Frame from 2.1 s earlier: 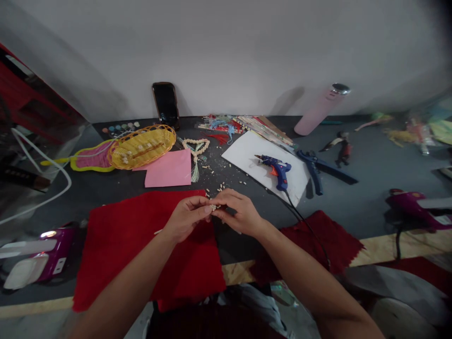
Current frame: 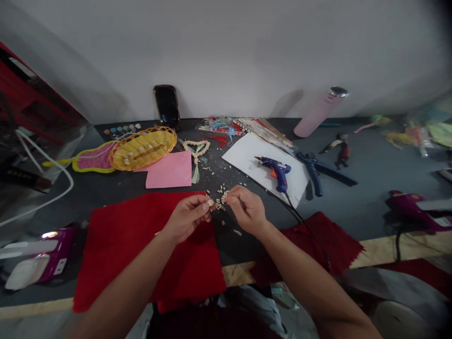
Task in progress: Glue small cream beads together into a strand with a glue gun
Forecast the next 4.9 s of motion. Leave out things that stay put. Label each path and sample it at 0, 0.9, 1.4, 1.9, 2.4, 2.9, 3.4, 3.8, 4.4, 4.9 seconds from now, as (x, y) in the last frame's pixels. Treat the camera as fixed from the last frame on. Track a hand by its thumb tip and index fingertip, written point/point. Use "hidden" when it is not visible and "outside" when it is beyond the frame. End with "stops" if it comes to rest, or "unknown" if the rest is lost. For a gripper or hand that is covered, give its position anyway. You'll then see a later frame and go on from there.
left hand: (209, 205)/(212, 204) (210, 208)/(211, 208) (210, 209)/(212, 208) (211, 207)/(213, 210) (212, 208)/(209, 213) (211, 208)/(211, 212) (211, 208)/(212, 210) (212, 209)/(211, 212) (210, 207)/(213, 205) (212, 209)/(213, 206)
right hand: (230, 198)/(227, 204) (216, 212)/(209, 204) (215, 213)/(209, 205) (215, 211)/(210, 205) (213, 211)/(209, 208) (213, 211)/(209, 206) (215, 211)/(210, 206) (214, 211)/(209, 208) (216, 210)/(209, 201) (216, 210)/(208, 204)

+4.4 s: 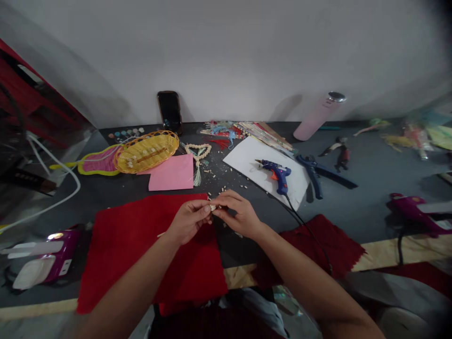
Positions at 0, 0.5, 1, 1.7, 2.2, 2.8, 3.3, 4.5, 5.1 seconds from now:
small cream bead cluster: (213, 207) (214, 211) (214, 208) (213, 208) (214, 207) (207, 200) (211, 206) stops
right hand: (217, 213)/(210, 203) (218, 212)/(209, 206) (219, 209)/(210, 205) (216, 210)/(208, 206) (217, 210)/(212, 206) (224, 201)/(218, 198) (216, 211)/(209, 201) stops

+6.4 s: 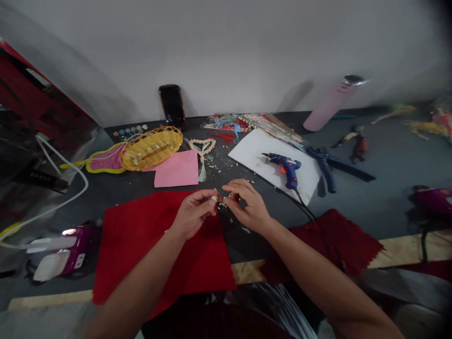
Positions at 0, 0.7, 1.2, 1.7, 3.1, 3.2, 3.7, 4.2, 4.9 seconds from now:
left hand: (215, 202)/(216, 193) (217, 205)/(219, 202) (218, 205)/(217, 204) (219, 206)/(218, 207) (217, 207)/(216, 207) (218, 208)/(216, 207) (218, 205)/(218, 205) stops
right hand: (229, 200)/(223, 191) (223, 207)/(215, 200) (223, 206)/(216, 200) (224, 207)/(215, 200) (223, 208)/(214, 200) (222, 209)/(213, 202) (223, 206)/(215, 200) stops

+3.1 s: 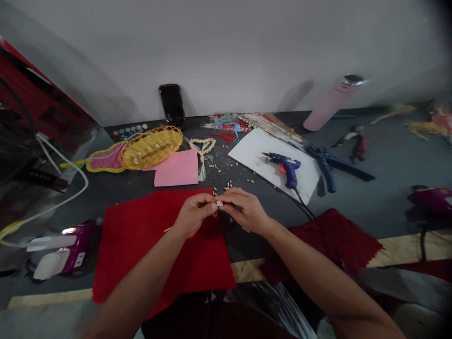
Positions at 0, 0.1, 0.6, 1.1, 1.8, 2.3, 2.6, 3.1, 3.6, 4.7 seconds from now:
small cream bead cluster: (219, 203) (219, 205) (219, 202) (219, 202) (219, 201) (193, 185) (157, 147) hidden hidden hidden
left hand: (217, 206)/(216, 206) (218, 207)/(216, 206) (218, 204)/(218, 204) (218, 204)/(219, 204) (219, 204)/(220, 201) (195, 187)/(196, 182) (158, 150)/(160, 146) (162, 143)/(163, 143) (182, 171)/(184, 164) (209, 220)/(209, 222)
right hand: (222, 207)/(214, 199) (222, 208)/(213, 201) (223, 205)/(215, 199) (223, 206)/(215, 200) (225, 205)/(215, 198) (228, 201)/(218, 190) (225, 204)/(215, 201) (225, 205)/(216, 202) (228, 196)/(220, 194) (248, 180)/(246, 185)

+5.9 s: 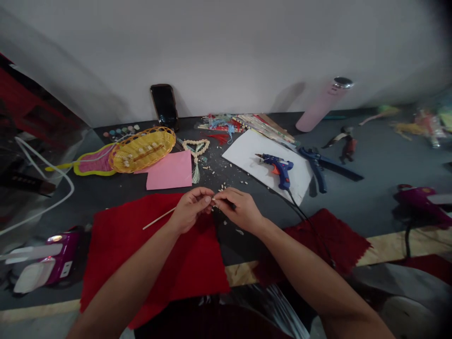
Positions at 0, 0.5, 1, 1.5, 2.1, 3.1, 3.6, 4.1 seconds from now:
blue hot glue gun: (279, 165) (279, 165) (279, 164) (280, 163) (250, 174) (235, 185) stops
small cream bead: (212, 199) (213, 202) (212, 205) (211, 200) (196, 187) (199, 189) stops
left hand: (211, 198)/(212, 196) (214, 202)/(211, 205) (212, 207)/(209, 205) (210, 201)/(211, 200) (196, 188)/(195, 186) stops
right hand: (219, 202)/(213, 201) (219, 204)/(212, 206) (278, 168)/(284, 162) (279, 173)/(285, 174) (251, 183)/(243, 184) (237, 193)/(232, 199) stops

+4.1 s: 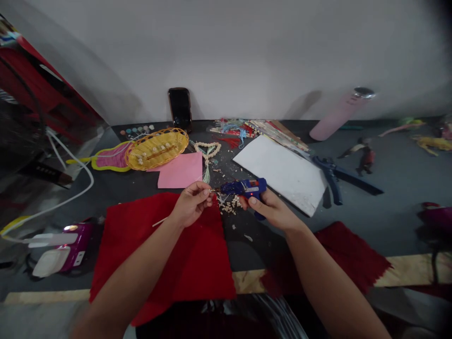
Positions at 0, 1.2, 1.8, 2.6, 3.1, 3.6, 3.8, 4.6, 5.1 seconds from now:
blue hot glue gun: (247, 190) (248, 190) (248, 191) (290, 166) (295, 170) (299, 174) stops
small cream bead: (211, 190) (210, 191) (210, 191) (209, 191) (210, 194) (213, 196) (213, 197) (215, 196) (218, 198)
left hand: (211, 192)/(209, 190) (209, 191)/(207, 190) (209, 192)/(207, 191) (209, 192)/(207, 191) (211, 194)/(209, 193) (214, 196)/(211, 195) (214, 197)/(212, 195) stops
right hand: (251, 199)/(246, 204) (250, 199)/(246, 205) (250, 199)/(247, 205) (290, 173)/(284, 170) unknown

